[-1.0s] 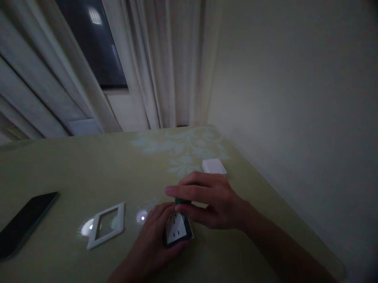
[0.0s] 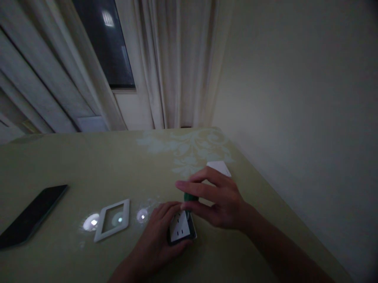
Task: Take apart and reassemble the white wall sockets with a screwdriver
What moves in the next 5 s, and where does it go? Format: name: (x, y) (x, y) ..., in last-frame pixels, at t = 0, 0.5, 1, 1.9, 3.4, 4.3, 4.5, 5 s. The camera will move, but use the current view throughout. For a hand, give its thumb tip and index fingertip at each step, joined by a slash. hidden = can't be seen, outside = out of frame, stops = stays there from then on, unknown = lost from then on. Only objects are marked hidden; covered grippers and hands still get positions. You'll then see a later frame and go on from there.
green-handled screwdriver: (190, 197) (188, 202) (187, 202) (189, 202) (189, 200) (181, 187) (181, 189) (184, 190)
white wall socket box: (181, 226) (182, 226) (181, 225) (182, 226) (182, 225) (175, 213) stops
left hand: (185, 237)/(186, 207) (186, 238)/(187, 207) (185, 237)/(186, 206) (185, 237)/(187, 207) (183, 240)/(183, 207) (177, 225)/(175, 199) stops
right hand: (187, 208)/(177, 186) (193, 206)/(178, 184) (190, 203)/(176, 180) (193, 203)/(179, 183) (185, 209)/(173, 186) (180, 191)/(171, 176) (183, 188)/(170, 170) (187, 190)/(176, 174)

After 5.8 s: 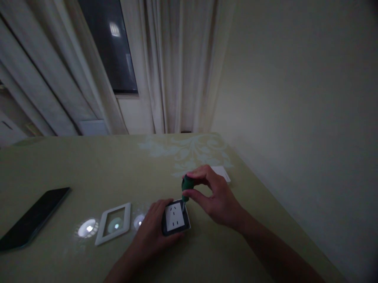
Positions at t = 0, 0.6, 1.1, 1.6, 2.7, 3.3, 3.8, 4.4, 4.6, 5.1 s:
green-handled screwdriver: (186, 189) (188, 189) (182, 190) (167, 196) (188, 198) (202, 217) (207, 219) (212, 222) (212, 218) (205, 198)
white wall socket box: (175, 217) (176, 217) (177, 220) (178, 222) (178, 220) (178, 221) (179, 212) (183, 224) stops
white socket cover frame: (113, 222) (113, 222) (113, 222) (113, 222) (113, 222) (113, 222) (113, 222) (113, 222) (113, 222) (157, 211)
left hand: (178, 231)/(175, 203) (178, 230)/(174, 202) (176, 237)/(177, 205) (180, 238)/(178, 210) (179, 235)/(178, 204) (181, 236)/(174, 203) (180, 225)/(177, 204) (179, 241)/(178, 209) (172, 234)/(169, 200) (155, 214)/(157, 196)
right hand: (184, 193)/(187, 180) (183, 193)/(190, 180) (185, 192)/(188, 174) (176, 208)/(172, 187) (199, 189)/(199, 169) (185, 231)/(189, 206) unknown

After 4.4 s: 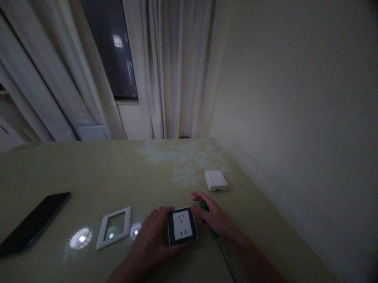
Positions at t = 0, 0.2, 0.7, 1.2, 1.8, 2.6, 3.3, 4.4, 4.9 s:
green-handled screwdriver: (210, 222) (210, 220) (203, 201) (203, 201) (206, 196) (206, 196) (206, 196) (209, 201) (218, 185)
white wall socket box: (182, 226) (182, 228) (184, 228) (184, 228) (184, 228) (184, 228) (183, 228) (181, 226) (181, 211)
white socket cover frame: (115, 227) (115, 227) (156, 215) (153, 219) (169, 218) (183, 218) (183, 227) (181, 225) (181, 210)
left hand: (178, 245)/(177, 213) (171, 238)/(168, 204) (154, 219)/(156, 201) (150, 210)/(154, 199) (167, 210)/(165, 201) (181, 230)/(169, 198) (175, 246)/(174, 211) (174, 244)/(174, 212) (178, 221)/(173, 197)
right hand: (192, 207)/(191, 195) (198, 207)/(195, 192) (201, 203)/(194, 189) (195, 201)/(191, 190) (181, 233)/(180, 207) (187, 243)/(186, 198) (190, 255)/(185, 212) (196, 211)/(197, 193) (212, 187)/(209, 180)

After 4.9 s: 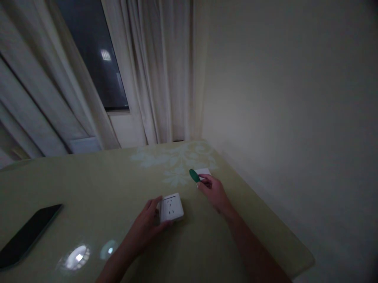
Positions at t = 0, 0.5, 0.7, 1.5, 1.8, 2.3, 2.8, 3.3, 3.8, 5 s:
green-handled screwdriver: (197, 178) (215, 178) (223, 177) (221, 176) (219, 175) (222, 173) (216, 186) (173, 188) (174, 183) (173, 188)
white wall socket box: (171, 208) (186, 187) (186, 187) (187, 181) stops
white socket cover frame: (171, 208) (185, 187) (186, 186) (187, 180) stops
left hand: (168, 218)/(164, 197) (184, 196)/(180, 180) (185, 196)/(183, 178) (187, 188)/(183, 175) (188, 188)/(184, 175) (188, 189)/(183, 174) (178, 202)/(176, 190) (174, 201)/(179, 211) (167, 198)/(159, 215) (153, 192)/(150, 209)

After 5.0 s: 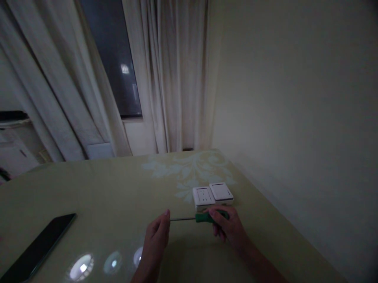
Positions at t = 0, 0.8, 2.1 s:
right hand: (209, 208)/(203, 214) (202, 221)/(202, 220) (205, 219)/(207, 218)

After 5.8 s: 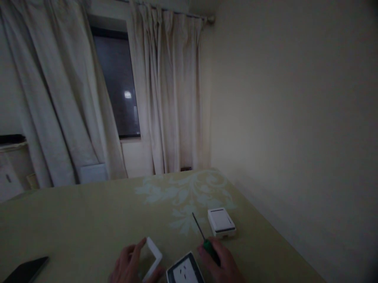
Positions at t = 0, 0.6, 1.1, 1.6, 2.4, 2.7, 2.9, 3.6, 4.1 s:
green-handled screwdriver: (207, 245) (202, 250) (204, 235) (179, 237) (176, 239) (173, 240) (172, 245) (181, 247) (174, 249)
white wall socket box: (185, 272) outside (183, 279) outside outside outside outside outside outside
white socket cover frame: (149, 259) (139, 268) stops
left hand: (158, 261)/(149, 239) outside/(181, 258) outside/(179, 260) outside/(184, 267) outside/(184, 260) outside/(184, 261) outside/(184, 262) outside/(184, 265) outside/(184, 269)
right hand: (200, 248)/(202, 245) (202, 249)/(196, 245) (193, 226)/(199, 215) (171, 234)/(171, 229) (160, 241)/(165, 232) (159, 245)/(162, 226) (162, 250)/(161, 241) (170, 230)/(180, 233) (163, 251)/(160, 242)

